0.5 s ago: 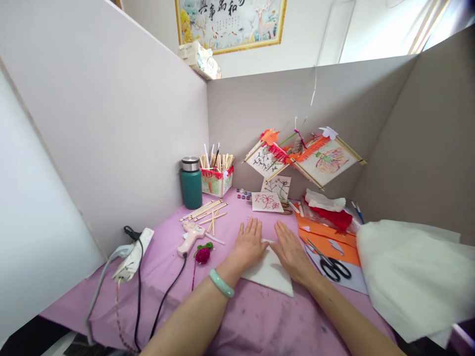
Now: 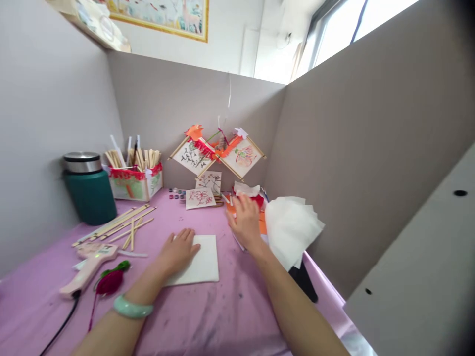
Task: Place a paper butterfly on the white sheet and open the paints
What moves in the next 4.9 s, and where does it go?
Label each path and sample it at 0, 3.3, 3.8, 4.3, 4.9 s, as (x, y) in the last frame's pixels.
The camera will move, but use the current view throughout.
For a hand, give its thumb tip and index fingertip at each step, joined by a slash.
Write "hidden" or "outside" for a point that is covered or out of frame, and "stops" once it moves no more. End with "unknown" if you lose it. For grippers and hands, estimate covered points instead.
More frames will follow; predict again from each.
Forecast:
large thin white paper: (291, 227) (134, 141) (128, 140) (125, 146) (131, 148)
left hand: (198, 244)/(195, 232) (135, 163)/(120, 156) (135, 157)/(115, 157) (135, 158)/(121, 158) (129, 162)/(126, 158)
right hand: (229, 211)/(234, 199) (189, 240)/(185, 242) stops

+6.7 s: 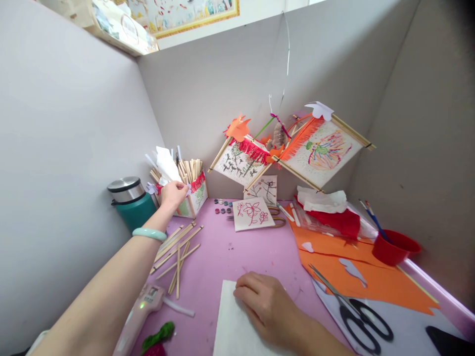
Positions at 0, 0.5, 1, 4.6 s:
left hand: (187, 188)/(184, 187) (185, 187)/(183, 183) (187, 185)/(181, 189) outside
right hand: (247, 300)/(239, 303) (247, 300)/(238, 303) (247, 298)/(237, 301) (270, 294)/(259, 296)

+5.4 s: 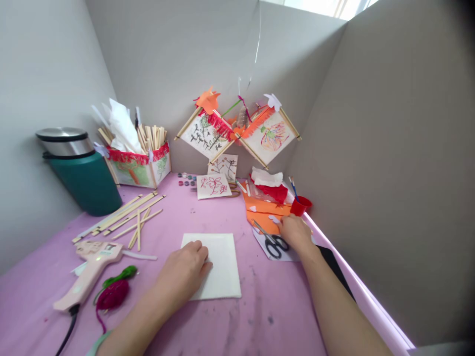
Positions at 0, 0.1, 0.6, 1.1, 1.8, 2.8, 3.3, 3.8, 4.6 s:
lavender paper butterfly: (275, 220) (275, 220) (276, 215) (217, 247) (211, 247) (210, 248) (210, 246) (212, 244) (206, 259)
left hand: (207, 258)/(203, 266) (206, 258)/(202, 266) (206, 259)/(203, 266) (220, 243)/(215, 239) (213, 247)/(205, 255) (205, 233)/(206, 252) (211, 244)/(201, 252) (203, 248)/(207, 248) (195, 291)/(198, 293)
right hand: (279, 222)/(282, 224) (277, 222)/(281, 225) (281, 216)/(279, 218) (224, 246)/(223, 252) (215, 249)/(220, 252) (228, 252)/(217, 256) (216, 251)/(219, 255) (223, 237)/(221, 254) (214, 255)/(211, 250)

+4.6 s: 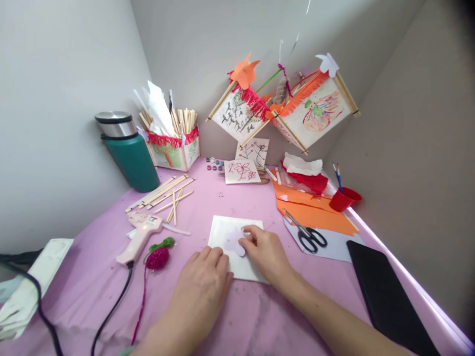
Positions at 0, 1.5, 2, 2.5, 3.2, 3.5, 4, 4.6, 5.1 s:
lavender paper butterfly: (235, 241) (247, 228) (237, 239) (242, 236) (239, 238) stops
left hand: (226, 269)/(228, 271) (229, 233)/(232, 235) (190, 200)/(182, 211) (257, 284)/(245, 251) (234, 262)/(240, 257) (217, 257)/(236, 250) (228, 262)/(245, 257) (242, 266)/(244, 256) (244, 265)/(245, 257)
right hand: (244, 239)/(241, 233) (257, 227)/(255, 219) (246, 236)/(242, 226) (252, 235)/(247, 223) (248, 241)/(242, 241) (248, 242)/(243, 243) (249, 244)/(241, 247) (252, 238)/(245, 239) (253, 235)/(245, 234)

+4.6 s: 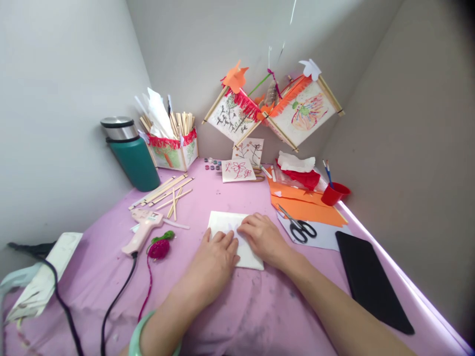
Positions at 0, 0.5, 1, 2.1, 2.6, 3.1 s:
white pen: (266, 173) (266, 173) (266, 173) (266, 173) (266, 173) (269, 183)
right hand: (245, 230)/(239, 231) (246, 227)/(239, 227) (248, 225)/(245, 228) (268, 172)/(270, 172) unknown

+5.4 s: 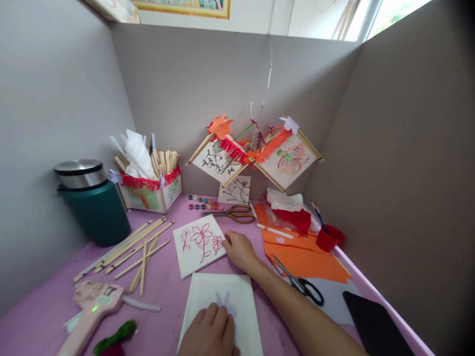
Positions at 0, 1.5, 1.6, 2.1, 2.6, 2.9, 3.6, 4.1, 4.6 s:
strips of small paint pots: (206, 203) (206, 203) (206, 203) (199, 200) (211, 219) (219, 246) (227, 246) stops
card with red flower drawing: (200, 244) (248, 215) stops
magenta and green yarn bundle: (115, 343) (115, 343) (115, 343) (115, 343) (115, 343) (115, 343) (115, 343) (115, 343) (90, 285)
right hand: (224, 240)/(222, 240) (224, 209)/(223, 212) (211, 207)/(211, 207) (205, 205)/(204, 205) (221, 230)/(219, 230) (235, 246)/(230, 239) (242, 243)/(237, 245) (242, 240)/(242, 245) (244, 239)/(242, 244)

